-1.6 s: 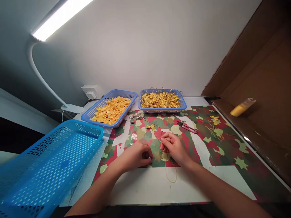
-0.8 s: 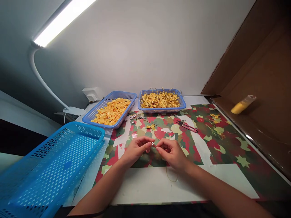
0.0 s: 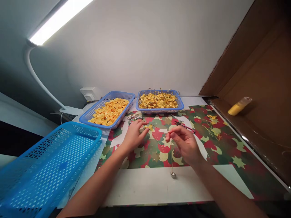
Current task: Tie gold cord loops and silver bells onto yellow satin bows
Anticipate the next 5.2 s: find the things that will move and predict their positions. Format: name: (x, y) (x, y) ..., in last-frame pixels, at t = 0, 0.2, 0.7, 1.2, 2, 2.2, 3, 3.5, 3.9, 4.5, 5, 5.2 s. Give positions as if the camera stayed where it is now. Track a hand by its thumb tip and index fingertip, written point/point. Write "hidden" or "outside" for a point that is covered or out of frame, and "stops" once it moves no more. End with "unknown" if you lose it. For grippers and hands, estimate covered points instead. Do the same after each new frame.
yellow satin bow: (149, 128) (150, 127) (150, 128) (150, 126) (161, 133) (161, 134) (162, 137) stops
small silver bell: (173, 175) (169, 159) (163, 153) (157, 148) (163, 141) (163, 141) (164, 140) (164, 139) (163, 139) hidden hidden hidden
needle with yellow thread: (172, 159) (180, 148) (190, 140) (199, 131) (166, 141) (166, 141) hidden hidden hidden hidden (166, 144) (166, 144)
left hand: (149, 129)/(150, 128) (148, 128)/(148, 129) (147, 129)/(147, 131) (151, 128)/(149, 129) (163, 136)/(158, 138) (163, 137)/(159, 139) (161, 142)/(159, 143) (160, 141)/(161, 144) (159, 141)/(161, 143) (161, 141)/(163, 144) stops
right hand: (171, 134)/(168, 136) (201, 125)/(195, 128) unknown

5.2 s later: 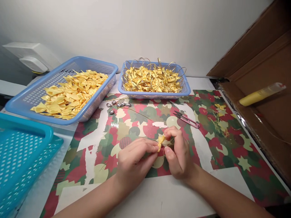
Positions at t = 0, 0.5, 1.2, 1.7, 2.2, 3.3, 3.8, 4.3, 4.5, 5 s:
yellow satin bow: (161, 142) (157, 140) (159, 139) (146, 124) (151, 133) (151, 131) (147, 128) (159, 140) stops
needle with yellow thread: (164, 152) hidden hidden (163, 139) (166, 138) (180, 135) (171, 139) (166, 140) (167, 140) (162, 144)
left hand: (157, 150)/(159, 155) (153, 146)/(156, 151) (154, 147)/(159, 152) (141, 137)/(145, 137) (154, 136)/(145, 139) (150, 135)/(147, 136) (145, 131)/(144, 132) (155, 144)/(154, 147) (154, 145)/(155, 147) (151, 147)/(155, 150)
right hand: (169, 147)/(169, 144) (165, 143)/(168, 153) (165, 142)/(163, 149) (169, 136)/(166, 141) (168, 138)/(173, 143) (199, 128)/(200, 140) (188, 137)/(182, 133) (164, 145)/(172, 143) stops

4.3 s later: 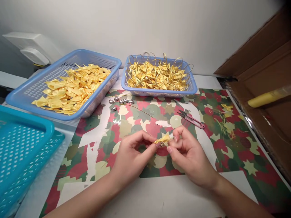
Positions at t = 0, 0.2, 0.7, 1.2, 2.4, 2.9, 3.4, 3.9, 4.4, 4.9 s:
yellow satin bow: (162, 140) (163, 140) (163, 140) (164, 140) (171, 144) (152, 128) (157, 151) (154, 166) (154, 154) (161, 155)
small silver bell: (162, 145) (162, 145) (162, 144) hidden hidden hidden (158, 154) (162, 166) (157, 158) hidden
needle with yellow thread: (170, 140) (171, 140) (166, 144) hidden (174, 137) (236, 131) hidden (180, 164) (191, 147) (186, 114)
left hand: (158, 143)/(157, 146) (158, 144)/(158, 147) (154, 146)/(158, 150) (157, 150)/(162, 154) (162, 150)/(167, 159) (147, 131)/(149, 135) (161, 156)/(159, 152) (163, 161)/(163, 159) (164, 166)/(159, 153) (148, 175)/(151, 180)
right hand: (168, 146)/(177, 144) (168, 146)/(177, 144) (167, 147)/(175, 144) (166, 145)/(171, 146) (180, 131)/(175, 136) unknown

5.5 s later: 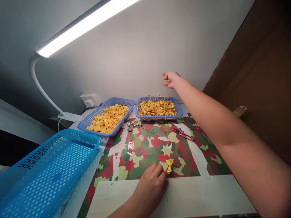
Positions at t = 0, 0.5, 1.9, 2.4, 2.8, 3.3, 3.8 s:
yellow satin bow: (170, 165) (171, 162) (162, 163) (165, 176) (161, 172) (164, 172) (169, 178)
small silver bell: hidden (171, 165) hidden hidden hidden (163, 176) hidden
needle with yellow thread: (165, 115) (166, 121) (171, 116) (176, 120) (172, 121) (173, 122) (170, 128)
left hand: (163, 179)/(167, 181) (166, 165)/(170, 166) (162, 163)/(162, 157) (165, 179)/(167, 165) (170, 169)/(167, 167) (165, 167)/(164, 167) (169, 176)/(177, 180)
right hand: (164, 76)/(164, 73) (163, 78)/(162, 76) (174, 72)/(173, 73) (177, 76)/(176, 76) (172, 76)/(171, 80) (175, 80)/(174, 79) (163, 79)/(164, 82)

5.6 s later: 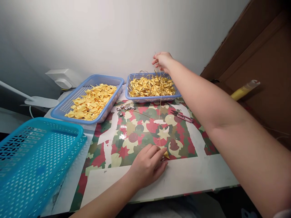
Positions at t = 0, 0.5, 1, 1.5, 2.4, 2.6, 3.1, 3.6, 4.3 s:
needle with yellow thread: (160, 110) (158, 108) (164, 79) (168, 81) (157, 135) (155, 122) stops
gold cord loop: hidden hidden hidden hidden (144, 108) (149, 121) (158, 126) (154, 135) (156, 141)
left hand: (164, 160)/(167, 151) (159, 157)/(162, 157) (154, 147)/(156, 143) (159, 147)/(160, 143) (138, 114)/(139, 117) (139, 121)/(142, 125) (153, 129)/(154, 132) (150, 132)/(150, 127) (154, 136)/(154, 139)
right hand: (151, 54)/(152, 58) (154, 58)/(155, 62) outside/(170, 2) (172, 4)/(170, 12) (148, 113)/(150, 117) (153, 118)/(156, 122) (167, 129)/(166, 133) (157, 133)/(159, 133) (159, 135)/(160, 135)

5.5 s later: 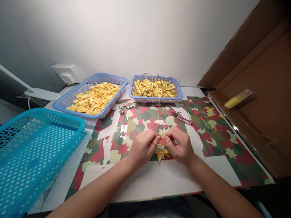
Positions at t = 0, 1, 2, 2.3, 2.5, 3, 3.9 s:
yellow satin bow: (161, 153) (161, 153) (164, 153) (163, 153) (162, 151) (166, 143) (165, 146)
gold cord loop: (161, 140) (163, 143) (166, 142) (168, 155) (168, 157) (168, 150) (168, 152)
left hand: (159, 137)/(159, 143) (160, 139)/(159, 146) (163, 151)/(157, 147) (163, 155)/(158, 152) (162, 154)/(159, 153) (167, 145)/(164, 147) (167, 146)/(163, 150)
right hand: (166, 136)/(168, 143) (165, 139)/(168, 146) (167, 137)/(170, 146) (169, 149)/(171, 157) (168, 151)/(169, 159) (172, 143)/(170, 150) (171, 146)/(168, 151)

